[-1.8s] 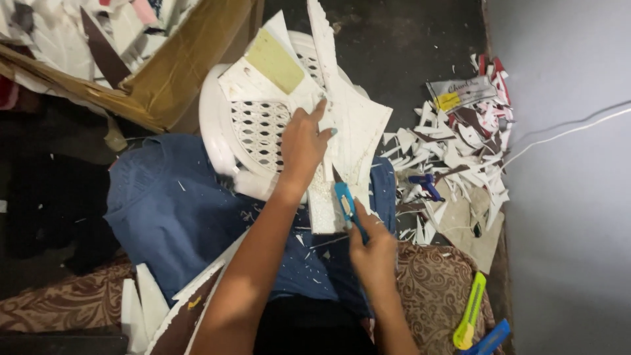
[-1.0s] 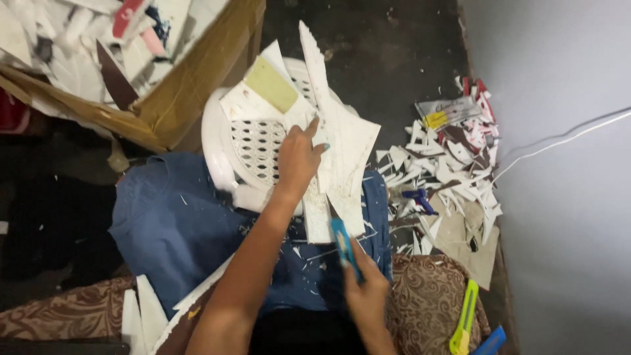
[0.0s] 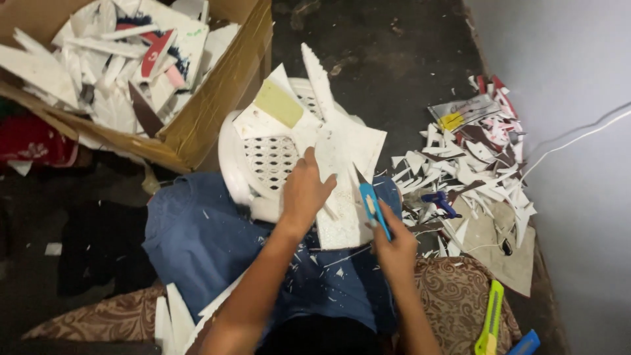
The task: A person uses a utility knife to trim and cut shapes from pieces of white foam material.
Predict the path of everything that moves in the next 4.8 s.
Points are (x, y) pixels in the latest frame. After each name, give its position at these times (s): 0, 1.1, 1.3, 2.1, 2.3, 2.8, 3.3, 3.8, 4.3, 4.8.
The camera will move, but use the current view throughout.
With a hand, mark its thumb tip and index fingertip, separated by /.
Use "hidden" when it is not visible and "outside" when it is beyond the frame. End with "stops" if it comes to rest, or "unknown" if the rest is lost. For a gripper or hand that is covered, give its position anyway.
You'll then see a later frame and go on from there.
light blue utility knife: (371, 203) (332, 170) (330, 169) (334, 180) (338, 186) (339, 194) (342, 201) (344, 205) stops
narrow curved white foam piece: (324, 187) (320, 173) stops
left hand: (333, 178)/(310, 153) (312, 168)/(307, 150) (311, 168)/(308, 150) (312, 170)/(308, 149) (312, 169)/(308, 149) (311, 168)/(306, 149) (316, 166)/(308, 148) (318, 166)/(309, 149) (321, 164)/(312, 144) (322, 161)/(312, 137)
right hand: (377, 225)/(382, 203) (342, 189)/(337, 167) (340, 187)/(336, 165) (346, 201)/(341, 179) (350, 207)/(343, 185) (353, 217)/(346, 196) (356, 225)/(349, 201) (358, 226)/(350, 202) (363, 230)/(356, 208) (363, 228)/(352, 205)

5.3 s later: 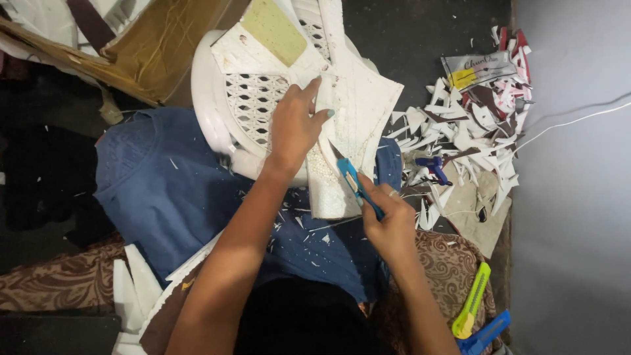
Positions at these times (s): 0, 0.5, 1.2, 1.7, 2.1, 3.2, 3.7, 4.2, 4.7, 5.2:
light blue utility knife: (351, 177) (354, 191) (350, 208) (362, 199) (357, 200) (353, 187) (357, 186) (348, 167) (346, 167) (382, 177)
thin white foam sliver: hidden hidden hidden hidden hidden hidden hidden hidden (328, 90) (274, 62)
left hand: (328, 113)/(317, 80) (333, 125)/(318, 80) (335, 125)/(318, 80) (337, 121)/(316, 75) (325, 125)/(324, 94) (324, 144)/(335, 125) (322, 139)/(334, 115) (323, 140)/(329, 102) (330, 116)/(322, 94) (276, 93)/(273, 75)
right hand: (366, 204)/(359, 181) (368, 218)/(363, 191) (358, 229)/(356, 207) (367, 226)/(374, 204) (361, 224)/(369, 200) (358, 211)/(363, 190) (362, 210)/(368, 188) (358, 192)/(361, 169) (355, 194)/(359, 168) (380, 199)/(391, 176)

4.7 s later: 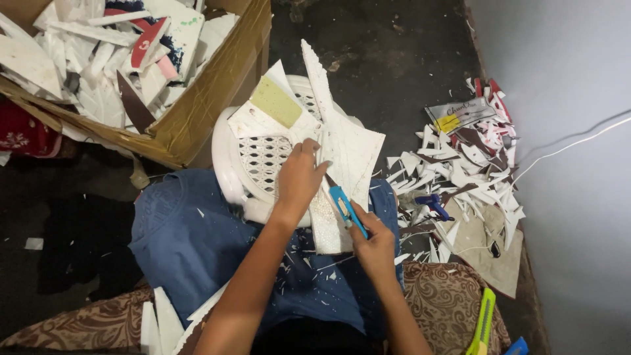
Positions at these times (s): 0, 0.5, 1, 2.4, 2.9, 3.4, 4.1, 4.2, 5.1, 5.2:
light blue utility knife: (342, 205) (373, 211) (485, 225) (361, 234) (349, 237) (405, 241) (409, 232) (375, 233) (371, 226) (374, 227)
narrow curved white foam piece: (324, 172) (330, 169) (330, 169) (322, 157) (320, 160) (319, 160) (322, 160) (321, 161) (329, 181) (330, 182)
thin white foam sliver: (320, 144) (277, 127) (415, 196) hidden hidden hidden hidden hidden hidden hidden
left hand: (324, 164)/(317, 148) (279, 150)/(276, 137) (420, 213)/(415, 194) (319, 179)/(311, 163) (317, 179)/(314, 160) (315, 180)/(312, 161) (319, 184)/(309, 165) (319, 184)/(308, 164) (323, 207)/(342, 177) (325, 207)/(342, 184)
right hand: (353, 228)/(354, 205) (374, 230)/(380, 209) (470, 238)/(493, 227) (364, 252)/(369, 237) (352, 252)/(355, 235) (407, 262)/(414, 249) (410, 254)/(419, 241) (379, 255)/(383, 239) (376, 253)/(380, 222) (379, 255)/(384, 223)

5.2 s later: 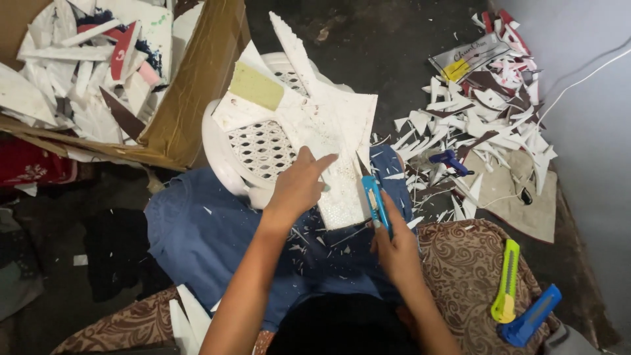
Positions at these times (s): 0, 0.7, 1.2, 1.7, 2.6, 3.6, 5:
light blue utility knife: (374, 197) (364, 203) (367, 209) (369, 208) (380, 200) (344, 182) (352, 192)
left hand: (321, 186)/(335, 159) (332, 180)/(336, 161) (331, 177)/(336, 159) (332, 180)/(335, 163) (328, 180)/(331, 156) (324, 174)/(326, 161) (322, 175)/(324, 163)
right hand: (383, 225)/(383, 192) (377, 234)/(372, 205) (386, 248)/(376, 213) (382, 231)/(377, 203) (390, 230)/(386, 198) (360, 216)/(348, 189) (362, 217)/(358, 190)

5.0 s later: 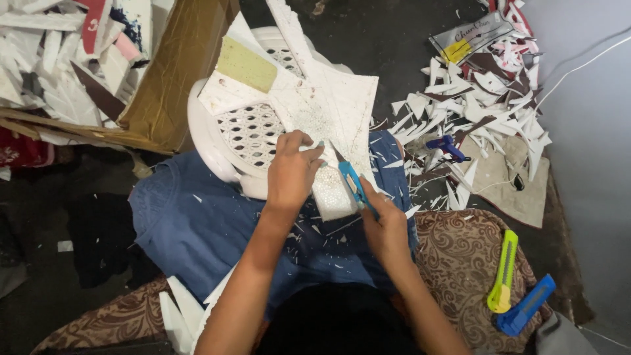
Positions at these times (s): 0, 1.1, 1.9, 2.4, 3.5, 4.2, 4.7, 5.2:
light blue utility knife: (352, 181) (341, 171) (358, 174) (347, 171) (389, 155) (321, 159) (348, 171) (334, 161)
narrow curved white foam piece: (319, 154) (313, 150) (316, 152) (315, 151) (313, 149) stops
left hand: (320, 163)/(322, 150) (315, 156)/(318, 150) (316, 153)/(318, 151) (316, 154)/(318, 152) (313, 157)/(313, 151) (308, 153)/(311, 151) stops
right hand: (361, 207)/(358, 179) (363, 208)/(349, 178) (373, 208)/(366, 176) (361, 198)/(355, 169) (391, 183)/(394, 152) (345, 192)/(328, 168) (365, 199)/(354, 174) (350, 186)/(342, 161)

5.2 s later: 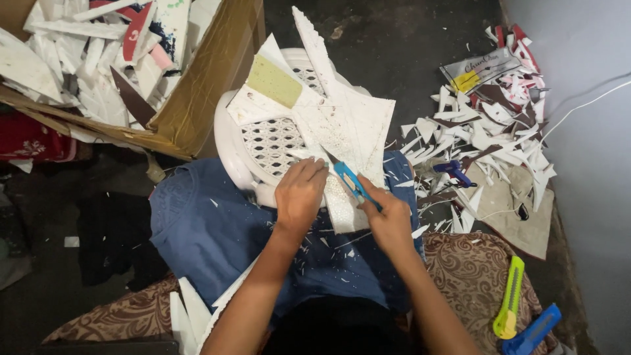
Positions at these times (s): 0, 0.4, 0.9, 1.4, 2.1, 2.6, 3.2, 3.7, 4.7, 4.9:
light blue utility knife: (349, 179) (348, 183) (442, 162) (371, 180) (343, 173) (360, 193) (349, 174) (352, 181) (349, 186) (360, 184)
left hand: (326, 169)/(328, 168) (327, 170)/(329, 168) (324, 174)/(328, 168) (314, 161)/(317, 153) (313, 147)/(306, 143) (309, 147)/(305, 144) (311, 147)/(304, 143) stops
right hand: (362, 204)/(357, 179) (359, 209)/(357, 184) (440, 188)/(445, 163) (383, 207)/(378, 181) (360, 202)/(350, 176) (380, 224)/(369, 196) (363, 199)/(358, 175) (367, 204)/(363, 182) (364, 214)/(355, 190) (370, 211)/(364, 185)

